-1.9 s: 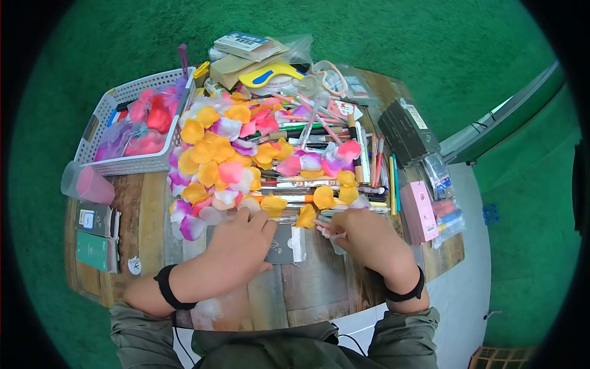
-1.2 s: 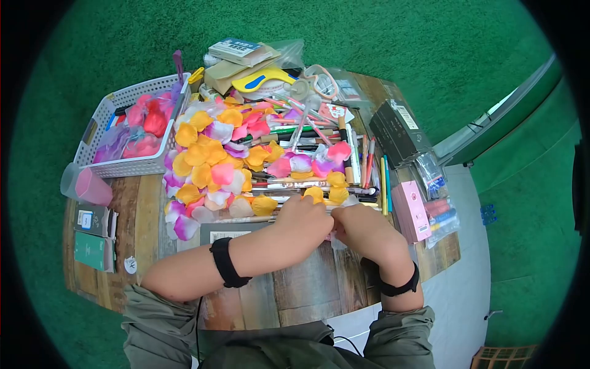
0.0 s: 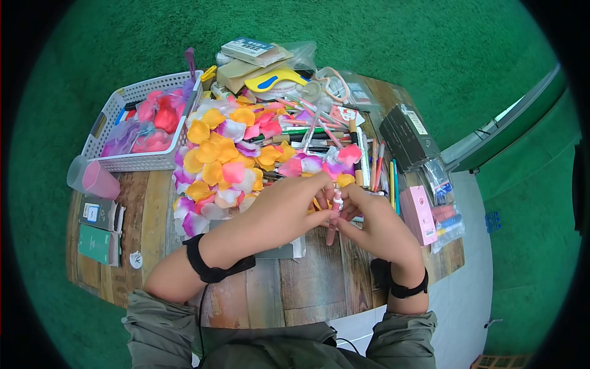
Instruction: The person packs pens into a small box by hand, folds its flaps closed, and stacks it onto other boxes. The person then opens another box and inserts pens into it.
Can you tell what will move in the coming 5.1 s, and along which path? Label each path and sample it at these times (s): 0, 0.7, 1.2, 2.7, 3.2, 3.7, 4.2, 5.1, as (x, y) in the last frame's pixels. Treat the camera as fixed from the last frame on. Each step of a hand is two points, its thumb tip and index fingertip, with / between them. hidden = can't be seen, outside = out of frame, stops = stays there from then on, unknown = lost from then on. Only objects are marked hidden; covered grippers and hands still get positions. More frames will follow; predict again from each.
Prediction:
long dark gray box with white label: (260, 244) (260, 244) (260, 244) (266, 240) (274, 234) (274, 235) (274, 238) (264, 250)
pink patterned pen: (335, 214) (326, 218) (327, 231) (313, 226) (308, 219) (306, 221) hidden hidden
left hand: (336, 216)/(328, 198) (307, 234)/(301, 228) (304, 245)/(306, 235) (284, 258)/(305, 216) (293, 255)/(303, 206) (295, 254)/(302, 207) (291, 259)/(309, 226) (280, 271)/(297, 252)
right hand: (332, 221)/(334, 204) (330, 217)/(336, 207) (335, 234)/(340, 224) (319, 237)/(318, 221) (323, 218)/(322, 203) (325, 217)/(324, 209) (326, 224)/(323, 215) (314, 250)/(311, 241)

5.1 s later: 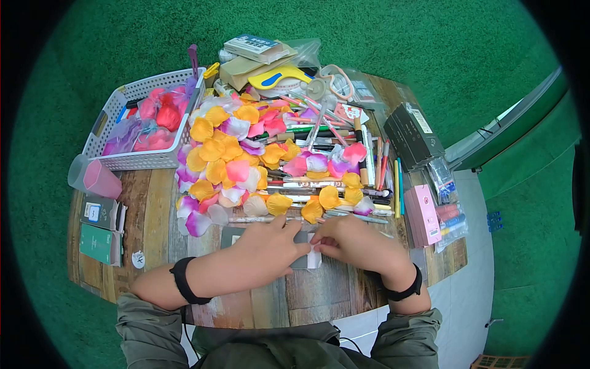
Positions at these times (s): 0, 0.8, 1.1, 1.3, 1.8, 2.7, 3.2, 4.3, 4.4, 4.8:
white pen with orange ends: (299, 197) (299, 197) (299, 197) (300, 197) (301, 189) (311, 196) (338, 238) (316, 248) stops
left hand: (285, 271)/(302, 251) (255, 198)/(257, 190) (260, 203)/(260, 194) (262, 202)/(262, 192) (271, 195)/(268, 185) (278, 206)/(278, 193) (301, 260)/(301, 249) (287, 270)/(306, 240) (287, 269)/(306, 239) (291, 268)/(309, 234)
right hand: (319, 249)/(316, 241) (321, 224)/(314, 202) (320, 223)/(315, 208) (319, 223)/(316, 208) (327, 212)/(326, 187) (350, 199)/(346, 186) (371, 232)/(365, 223) (350, 245)/(338, 231) (347, 247)/(334, 232) (338, 252)/(324, 239)

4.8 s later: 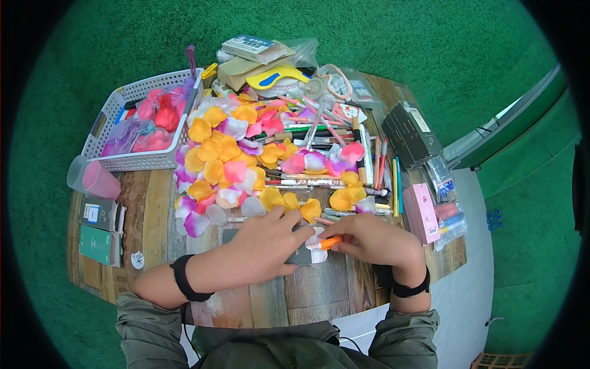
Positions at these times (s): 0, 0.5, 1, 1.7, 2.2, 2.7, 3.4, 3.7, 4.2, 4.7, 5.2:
long dark gray box with white label: (273, 247) (275, 245) (282, 243) (289, 242) (275, 253) (270, 252) stops
pink and yellow patterned pen: (295, 190) (295, 190) (295, 190) (295, 190) (295, 190) (295, 190) (295, 190) (283, 192) (265, 196) (283, 186) (324, 209)
left hand: (290, 267)/(307, 233) (293, 264)/(311, 226) (295, 261)/(307, 222) (307, 261)/(306, 218) (292, 273)/(307, 239) (282, 273)/(297, 230) (250, 206)/(248, 198) (250, 193)/(249, 189) (246, 194)/(244, 189) (269, 193)/(269, 183) (291, 224)/(295, 208)
right hand: (337, 251)/(323, 238) (332, 247)/(324, 235) (327, 246)/(321, 231) (338, 233)/(331, 222) (326, 257)/(317, 246) (324, 255)/(320, 248) (309, 229)/(305, 220) (275, 198)/(270, 190) (274, 202)/(276, 193) (281, 197)/(287, 181) (345, 213)/(341, 198)

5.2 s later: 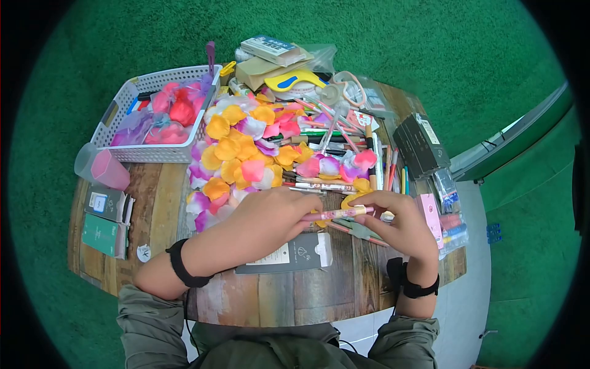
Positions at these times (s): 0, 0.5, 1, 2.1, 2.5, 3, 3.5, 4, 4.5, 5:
long dark gray box with white label: (280, 254) (280, 254) (282, 254) (282, 254) (286, 250) (307, 240) (320, 233) (324, 228) (326, 225) (330, 224)
pink and yellow patterned pen: (337, 213) (350, 236) (357, 238) (335, 257) (330, 261) (344, 237) hidden hidden hidden hidden
left hand: (306, 226)/(312, 211) (313, 256)/(324, 247) (303, 271)/(331, 253) (296, 271)/(317, 245) (300, 270)/(322, 241) (320, 260)/(331, 218) (330, 251)/(335, 203) (334, 252)/(334, 183) (335, 252)/(335, 192) (337, 249)/(332, 190)
right hand: (358, 218)/(355, 204) (365, 238)/(364, 227) (374, 239)/(372, 230) (355, 256)/(350, 250) (346, 263)/(334, 255) (352, 246)/(345, 231) (356, 254)/(356, 216) (355, 239)/(360, 217) (357, 235)/(356, 209) (354, 233)/(354, 208)

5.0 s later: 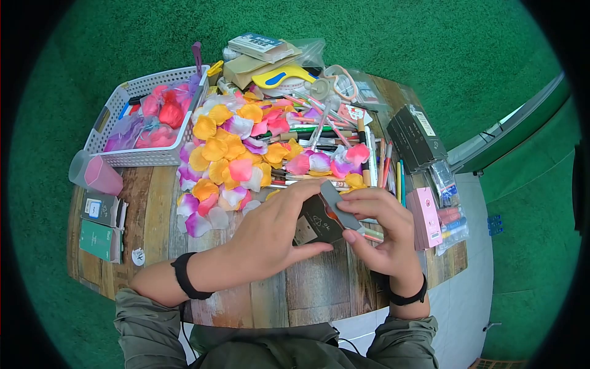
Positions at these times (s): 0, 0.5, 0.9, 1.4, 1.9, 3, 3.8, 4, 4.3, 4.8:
long dark gray box with white label: (318, 222) (318, 228) (323, 227) (321, 227) (321, 227) (321, 225) (320, 226) (320, 224) (330, 207) (364, 170)
left hand: (327, 249)/(318, 187) (317, 222)/(311, 197) (313, 215)/(310, 200) (313, 212)/(307, 198) (312, 214)/(322, 196) (314, 219)/(318, 202) (311, 217)/(319, 199) (312, 215)/(323, 191) (315, 228)/(320, 178) (330, 163)/(319, 128)
right hand: (343, 231)/(341, 205) (354, 219)/(342, 196) (352, 218)/(352, 198) (351, 216)/(350, 201) (357, 218)/(349, 204) (344, 223)/(350, 209) (344, 221)/(352, 209) (342, 219)/(347, 198) (357, 206)/(365, 186) (397, 186)/(411, 150)

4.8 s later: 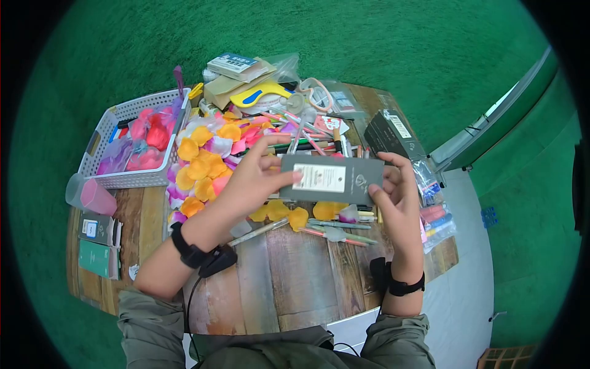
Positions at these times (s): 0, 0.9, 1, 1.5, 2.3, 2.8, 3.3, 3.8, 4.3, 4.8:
long dark gray box with white label: (332, 179) (407, 134) stops
left hand: (301, 175)/(291, 142) (409, 134)/(397, 120) (412, 140)/(397, 121) (421, 156)/(404, 138) (425, 155)/(405, 142) (405, 166)/(392, 148) (301, 230)/(299, 195) (241, 254)/(241, 221) (114, 226)/(110, 223) (87, 227)/(84, 227)
right hand: (368, 190)/(379, 155) (410, 162)/(432, 156) (407, 162)/(429, 158) (413, 161)/(427, 155) (416, 157)/(422, 153) (410, 163)/(427, 154) (351, 192)/(358, 164) (270, 256)/(263, 236) (148, 254)/(140, 235) (115, 253)/(109, 227)

